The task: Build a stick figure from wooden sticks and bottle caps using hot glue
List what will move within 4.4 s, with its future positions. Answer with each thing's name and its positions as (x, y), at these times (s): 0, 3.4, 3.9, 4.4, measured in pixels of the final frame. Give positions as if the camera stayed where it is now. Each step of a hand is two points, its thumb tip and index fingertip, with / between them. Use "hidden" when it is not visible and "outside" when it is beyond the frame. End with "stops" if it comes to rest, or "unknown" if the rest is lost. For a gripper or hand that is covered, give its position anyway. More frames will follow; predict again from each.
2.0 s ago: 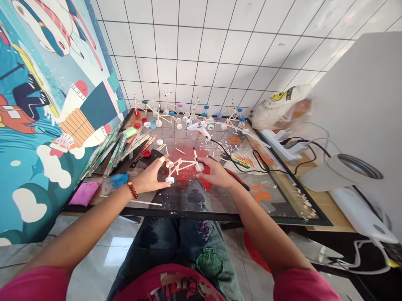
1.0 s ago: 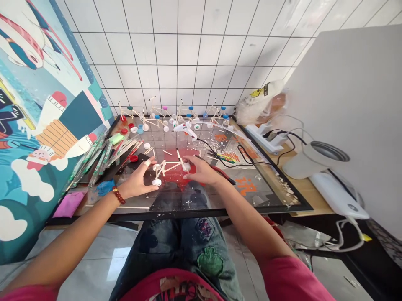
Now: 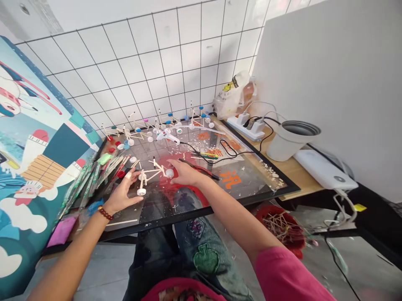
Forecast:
blue clay in a clear plastic bag: (95, 207) (95, 207) (100, 209) (66, 210)
left hand: (143, 196)/(136, 167) (56, 230)/(59, 231) (103, 212)/(98, 208) (62, 222)/(59, 213)
right hand: (172, 183)/(165, 163) (162, 236)/(163, 238) (164, 235)/(167, 233) unknown

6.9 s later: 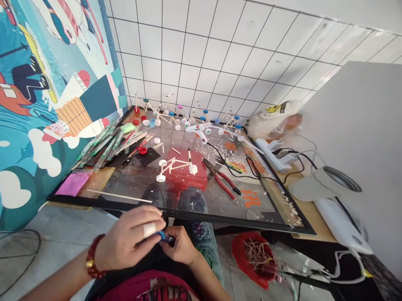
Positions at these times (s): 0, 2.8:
left hand: (155, 228)/(167, 220) (176, 220)/(173, 221)
right hand: (160, 244)/(164, 248) (171, 226)/(172, 228)

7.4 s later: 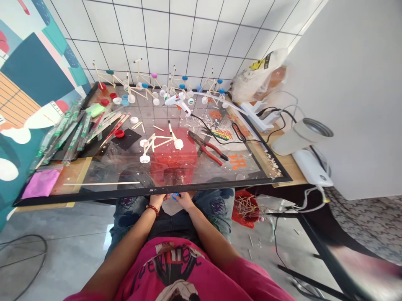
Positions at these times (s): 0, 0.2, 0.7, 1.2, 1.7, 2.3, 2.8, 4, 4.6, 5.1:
left hand: (168, 187)/(168, 189) (173, 192)/(169, 191) (169, 187)/(167, 186) (172, 190)/(169, 188) (170, 191)/(170, 191) (168, 190)/(168, 190) (168, 191)/(168, 193) (172, 194)/(171, 195) stops

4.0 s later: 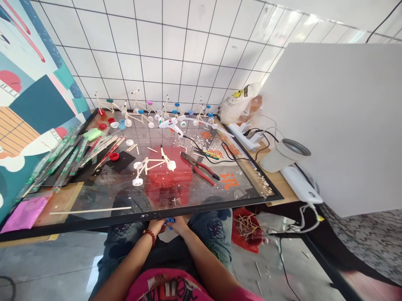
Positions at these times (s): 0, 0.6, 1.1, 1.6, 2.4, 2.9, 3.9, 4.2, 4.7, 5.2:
blue clay in a clear plastic bag: (170, 221) (170, 221) (170, 220) (168, 219) (171, 221) (171, 219) (169, 222) (169, 223) (175, 252) (166, 136)
left hand: (167, 216)/(167, 218) (167, 217)/(167, 218) (168, 216)/(167, 217) (164, 211)/(165, 211) (167, 213)/(166, 213) (164, 214)/(163, 208) unknown

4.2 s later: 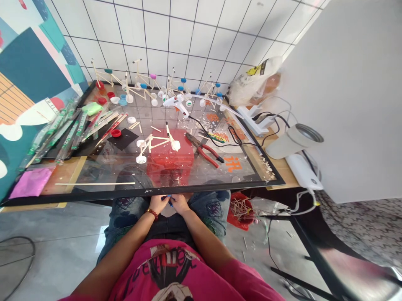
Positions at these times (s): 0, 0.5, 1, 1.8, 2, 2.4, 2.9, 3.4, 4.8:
blue clay in a clear plastic bag: (170, 201) (177, 224) (172, 110) (161, 94) (160, 92) (156, 90) (159, 92) (157, 91) (161, 89)
left hand: (170, 198)/(170, 196) (171, 215)/(175, 217) (174, 100)/(167, 106) (154, 88)/(154, 87) (153, 86)/(153, 87) (157, 89)/(153, 89) (160, 91)/(155, 92) (162, 88)/(155, 93) (164, 88)/(157, 93)
right hand: (171, 199)/(168, 202) (172, 219)/(168, 215) (166, 115)/(164, 106) (156, 86)/(167, 83) (157, 89)/(165, 82) (159, 96)/(158, 83) (161, 80)/(165, 92) (158, 86)/(162, 94) (162, 89)/(164, 89)

